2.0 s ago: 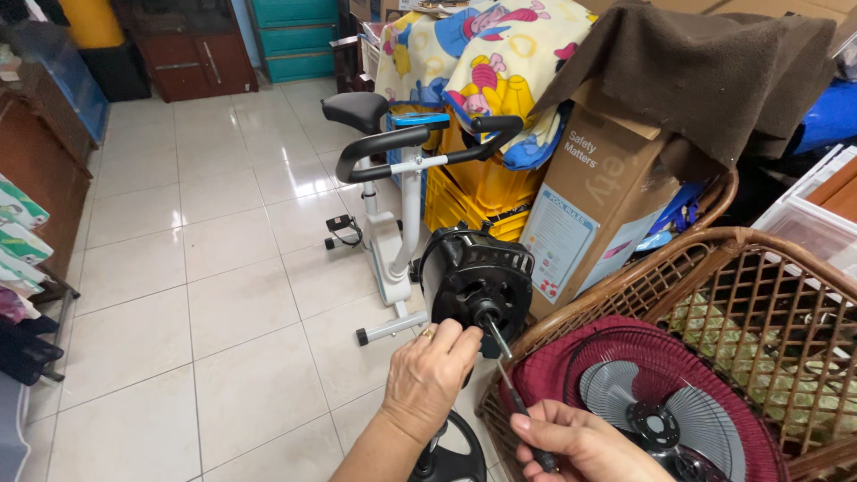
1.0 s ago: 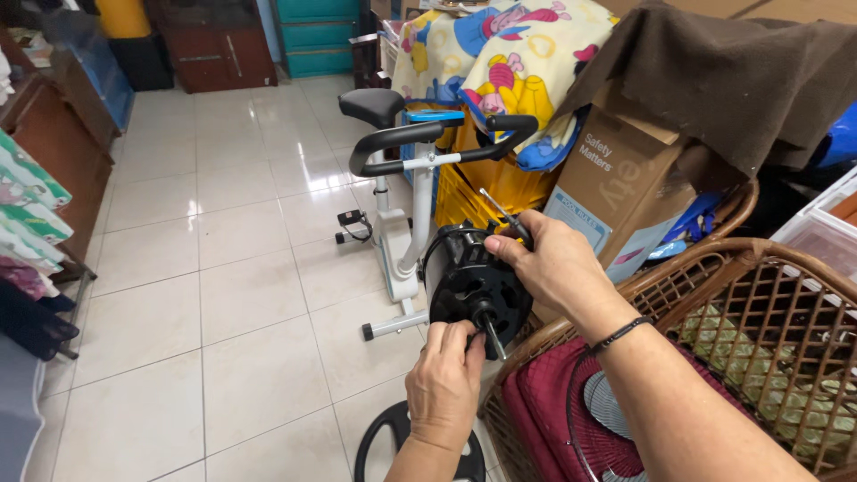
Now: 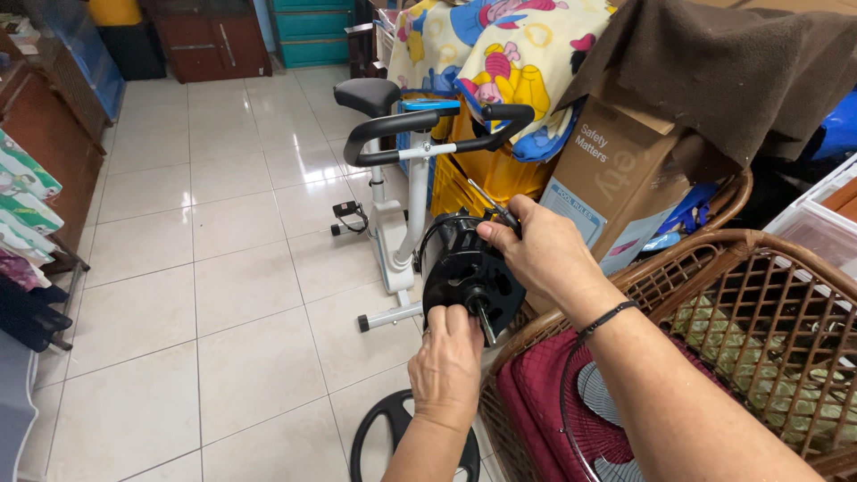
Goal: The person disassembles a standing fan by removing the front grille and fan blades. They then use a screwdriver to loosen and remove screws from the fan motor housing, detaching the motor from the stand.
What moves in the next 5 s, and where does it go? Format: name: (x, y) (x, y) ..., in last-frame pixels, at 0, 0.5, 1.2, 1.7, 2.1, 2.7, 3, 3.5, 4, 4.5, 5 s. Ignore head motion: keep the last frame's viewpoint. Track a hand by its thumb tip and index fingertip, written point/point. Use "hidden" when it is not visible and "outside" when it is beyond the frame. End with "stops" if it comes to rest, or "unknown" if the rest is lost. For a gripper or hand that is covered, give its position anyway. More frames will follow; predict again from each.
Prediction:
black-handled screwdriver: (499, 212) (497, 208) (496, 207) (510, 212) (600, 301) outside outside outside outside outside outside
small metal screw: hidden hidden hidden (460, 354) (627, 428) outside outside outside outside outside hidden
left hand: (478, 324)/(461, 325) (475, 322)/(463, 319) (476, 322)/(464, 313) (459, 358)/(460, 364) (478, 410)/(470, 409) outside outside outside outside outside outside/(811, 481)
right hand: (481, 226)/(510, 225) (481, 225)/(509, 222) (479, 223)/(506, 221) (488, 231)/(506, 227) (578, 305)/(560, 322) outside outside outside outside outside outside/(839, 455)

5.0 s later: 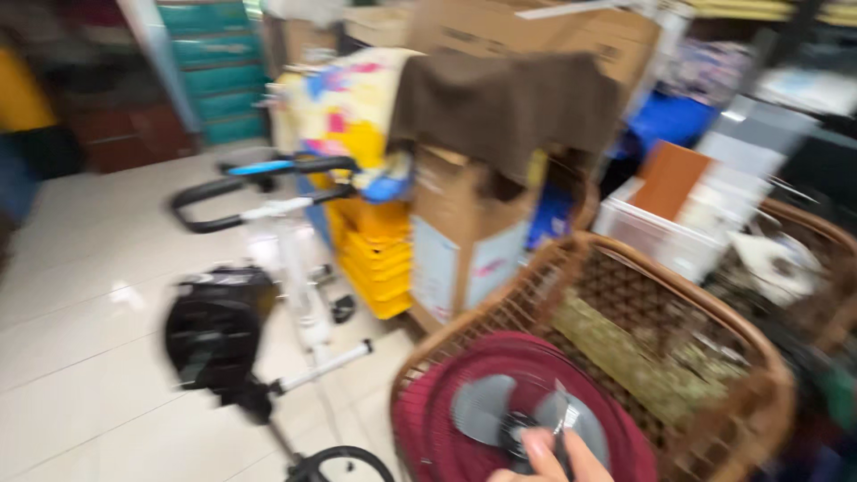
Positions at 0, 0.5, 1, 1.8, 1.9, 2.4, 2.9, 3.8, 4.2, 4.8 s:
black-handled screwdriver: (560, 435) (210, 271) (239, 281) (312, 327) (308, 331) (318, 337) (311, 329) (312, 347) (301, 347) (182, 291)
black fan motor on its stand: (218, 328) (214, 339) (237, 347) (261, 341) (259, 345) (264, 337) (263, 338) (264, 341) (257, 343) (235, 343)
left hand: (546, 469)/(544, 451) (271, 403)/(270, 381) (222, 365)/(221, 340) (164, 368)/(158, 351) (163, 368)/(159, 353) (162, 359)/(150, 351) (164, 375)/(161, 347) (157, 360)/(162, 390) (156, 359)/(167, 390) (160, 287)/(169, 286)
right hand: (505, 432)/(507, 420) (198, 294)/(224, 284) (228, 297)/(247, 286) (292, 339)/(294, 341) (293, 340)/(294, 340) (298, 346)/(298, 349) (297, 336)/(293, 338) (299, 353)/(290, 360) (288, 352)/(276, 357) (170, 306)/(181, 277)

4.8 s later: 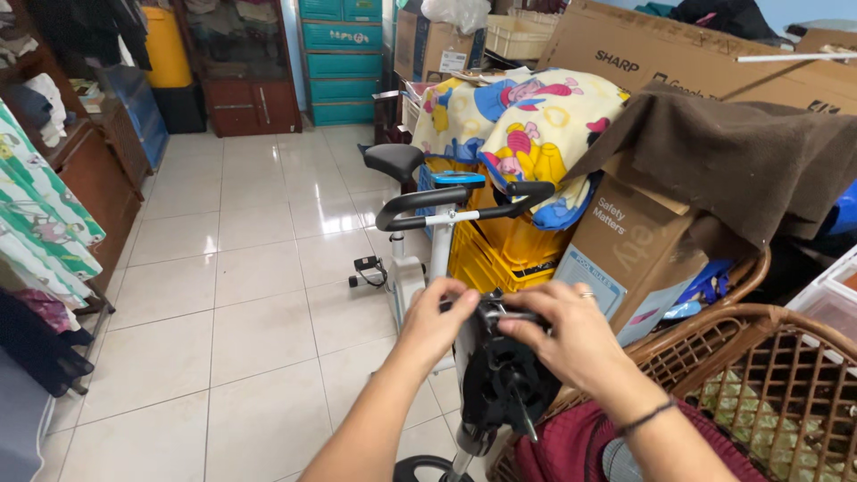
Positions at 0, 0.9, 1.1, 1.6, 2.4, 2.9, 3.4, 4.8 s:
black-handled screwdriver: (520, 316) (525, 329) (545, 310) (601, 346) (592, 389) (609, 395) (607, 398) (584, 391)
left hand: (475, 302)/(461, 296) (484, 300)/(457, 308) (479, 301)/(446, 308) (481, 296)/(459, 302) (497, 300)/(508, 327) (510, 301)/(521, 337) (464, 351)/(458, 359) (484, 371)/(462, 354)
right hand: (513, 330)/(512, 300) (490, 363)/(485, 336) (510, 325)/(494, 315) (569, 333)/(551, 335) (569, 368)/(558, 381) (584, 373)/(565, 380) (585, 378)/(568, 380) (559, 377)/(555, 374)

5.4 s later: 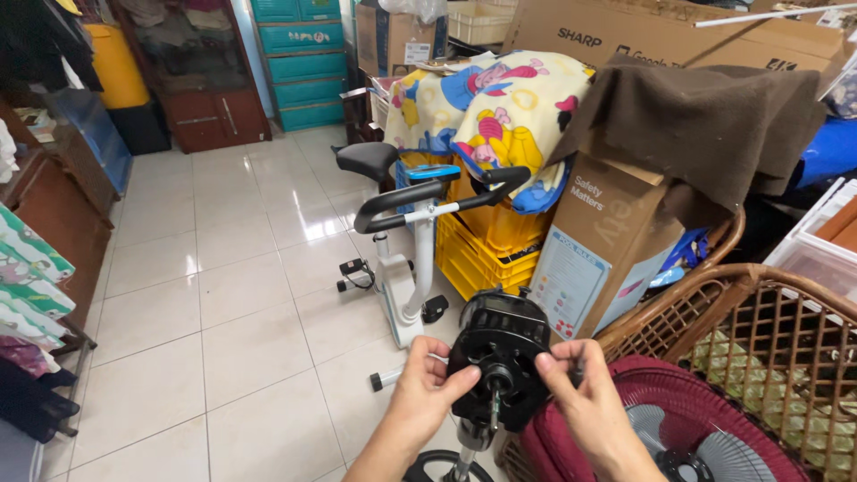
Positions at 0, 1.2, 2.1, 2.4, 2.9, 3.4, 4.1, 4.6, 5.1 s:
black-handled screwdriver: (578, 368) (561, 332) (584, 321) (592, 332) (531, 366) (513, 402) (530, 388) (510, 343) (611, 333)
black fan motor on its stand: (499, 356) (503, 347) (504, 351) (497, 351) (478, 382) (411, 398) (462, 423) (483, 391) (513, 369)
left hand: (474, 371)/(452, 353) (536, 361)/(452, 294) (504, 390)/(410, 318) (476, 377)/(415, 294) (464, 407)/(407, 320) (352, 419)/(315, 368) (389, 426)/(380, 406) (456, 413)/(442, 370) (522, 418)/(470, 345)
right hand: (545, 360)/(551, 355) (543, 323)/(521, 322) (558, 313)/(546, 327) (569, 325)/(555, 341) (514, 381)/(498, 377) (496, 405)/(479, 384) (506, 399)/(490, 381) (501, 360)/(485, 352) (574, 321)/(561, 316)

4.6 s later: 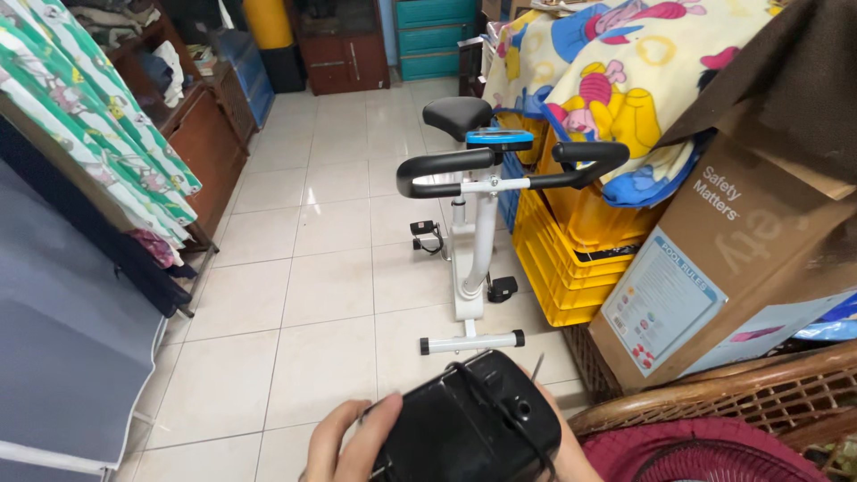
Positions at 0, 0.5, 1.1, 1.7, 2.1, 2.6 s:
black-handled screwdriver: (537, 372) (644, 431) (558, 448) outside outside (434, 396)
black fan motor on its stand: (462, 426) (463, 432) (420, 416) (433, 432) (442, 443) (424, 452)
left hand: (387, 454)/(385, 397) outside/(407, 384) (398, 451)/(374, 383) (407, 466)/(370, 415) (411, 460)/(383, 422) (471, 377)/(490, 340)
right hand: (517, 389)/(504, 372) (589, 393)/(577, 377) (506, 408)/(490, 387) (527, 449)/(511, 448) (532, 457)/(530, 444) (400, 409)/(437, 375)

